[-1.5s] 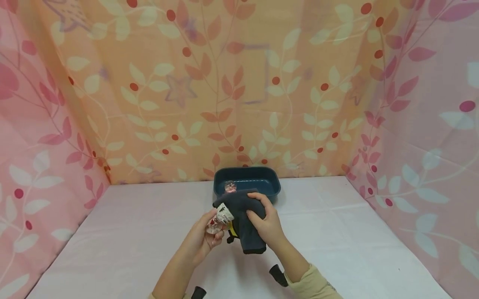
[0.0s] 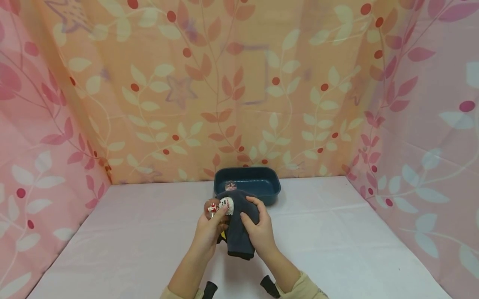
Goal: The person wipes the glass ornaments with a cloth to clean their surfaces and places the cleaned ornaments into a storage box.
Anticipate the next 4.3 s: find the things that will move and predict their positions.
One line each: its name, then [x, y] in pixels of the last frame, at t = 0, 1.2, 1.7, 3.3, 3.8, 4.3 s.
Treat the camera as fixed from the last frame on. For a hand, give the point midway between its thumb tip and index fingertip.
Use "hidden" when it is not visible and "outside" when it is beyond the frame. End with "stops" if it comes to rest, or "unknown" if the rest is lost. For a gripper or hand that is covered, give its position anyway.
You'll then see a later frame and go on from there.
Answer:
dark grey and yellow cloth: [240, 223] [279, 225] [285, 225] [291, 225] [290, 224] [288, 219]
glass snow globe with white base: [219, 208] [228, 187] [237, 180] hidden [247, 189] [247, 189]
left hand: [223, 205] [228, 187] [238, 179] unknown
right hand: [242, 206] [286, 204] [290, 206] [296, 207] [298, 204] [297, 201]

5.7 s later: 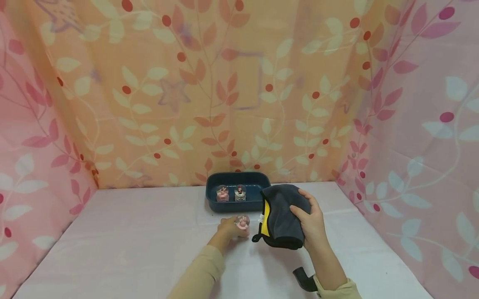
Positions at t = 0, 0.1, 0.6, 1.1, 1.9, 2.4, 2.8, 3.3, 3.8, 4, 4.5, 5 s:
dark grey and yellow cloth: [282, 216] [282, 216] [281, 215] [280, 213] [253, 213] [251, 218] [252, 220] [257, 209] [239, 212] [241, 214] [245, 216] [253, 215]
glass snow globe with faceted pink base: [242, 225] [241, 225] [240, 223] [233, 216] [237, 211] [239, 210] [234, 213] [233, 222] [234, 231] [236, 231] [238, 232] [230, 218]
left hand: [242, 229] [242, 229] [240, 229] [236, 222] [241, 216] [241, 213] [238, 217] [236, 225] [236, 230] [237, 226] [238, 233] [232, 219]
right hand: [294, 198] [294, 198] [293, 199] [286, 199] [257, 198] [256, 202] [260, 202] [263, 200] [238, 217] [242, 211] [246, 201] [263, 198]

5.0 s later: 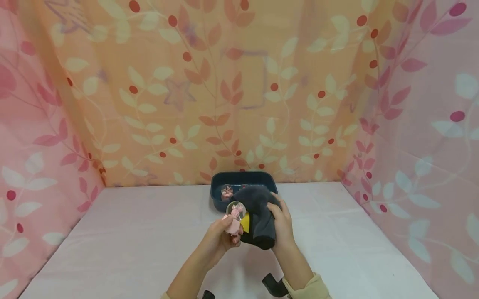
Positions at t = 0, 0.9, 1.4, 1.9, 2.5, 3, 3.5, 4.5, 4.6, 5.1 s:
dark grey and yellow cloth: [257, 214] [245, 212] [246, 213] [246, 220] [250, 210] [246, 212] [246, 213] [247, 217] [247, 221] [257, 210]
glass snow globe with faceted pink base: [234, 217] [234, 228] [234, 227] [234, 229] [233, 217] [233, 224] [235, 226] [237, 226] [238, 225] [235, 219]
right hand: [267, 198] [246, 214] [249, 202] [242, 201] [260, 200] [247, 210] [250, 210] [251, 203] [251, 204] [270, 196]

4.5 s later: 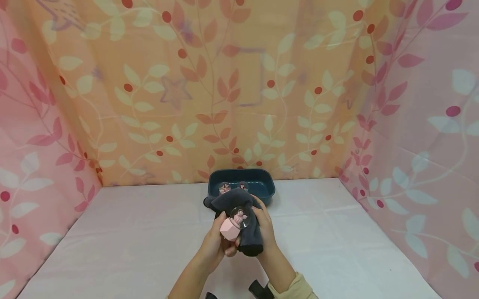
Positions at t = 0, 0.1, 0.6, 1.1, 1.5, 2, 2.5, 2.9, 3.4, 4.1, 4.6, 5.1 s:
dark grey and yellow cloth: [245, 215] [245, 218] [255, 208] [247, 209] [249, 208] [249, 207] [257, 206] [242, 209] [244, 212] [249, 214] [251, 210] [245, 211]
glass snow globe with faceted pink base: [234, 224] [235, 223] [232, 217] [230, 215] [234, 216] [235, 218] [233, 212] [228, 219] [230, 218] [233, 217] [231, 212] [230, 217]
right hand: [249, 201] [248, 202] [267, 193] [250, 201] [254, 203] [256, 197] [266, 193] [237, 211] [242, 202] [252, 195] [260, 194] [246, 205]

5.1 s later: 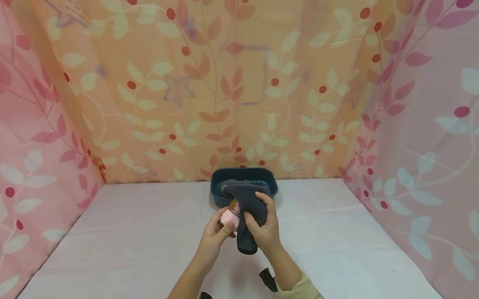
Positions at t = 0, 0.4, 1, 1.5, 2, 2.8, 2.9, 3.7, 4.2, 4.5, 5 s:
dark grey and yellow cloth: [249, 211] [249, 213] [244, 213] [247, 216] [249, 216] [246, 216] [242, 220] [239, 216] [241, 211] [237, 212] [232, 217]
glass snow globe with faceted pink base: [233, 217] [232, 217] [227, 220] [229, 215] [228, 211] [223, 224] [226, 229] [225, 229] [214, 222] [216, 223] [218, 229]
left hand: [233, 216] [233, 220] [231, 222] [227, 217] [224, 206] [223, 211] [226, 211] [225, 217] [212, 212] [215, 212] [218, 214]
right hand: [250, 205] [253, 200] [243, 206] [247, 205] [252, 204] [246, 205] [237, 209] [235, 202] [245, 195] [238, 199] [225, 209]

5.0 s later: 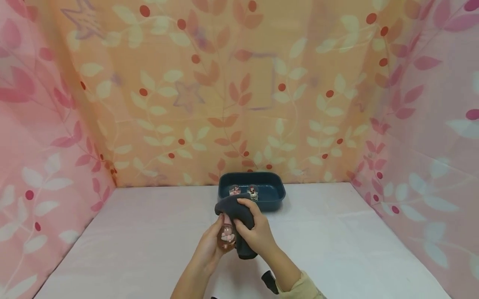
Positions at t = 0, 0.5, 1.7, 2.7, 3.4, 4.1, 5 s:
dark grey and yellow cloth: [241, 220] [254, 216] [252, 219] [249, 220] [253, 217] stops
glass snow globe with faceted pink base: [228, 232] [232, 225] [232, 228] [235, 230] [233, 225] stops
left hand: [228, 217] [231, 215] [230, 219] [238, 221] [234, 214] [234, 216] [236, 218]
right hand: [235, 212] [258, 202] [257, 204] [245, 207] [253, 205] stops

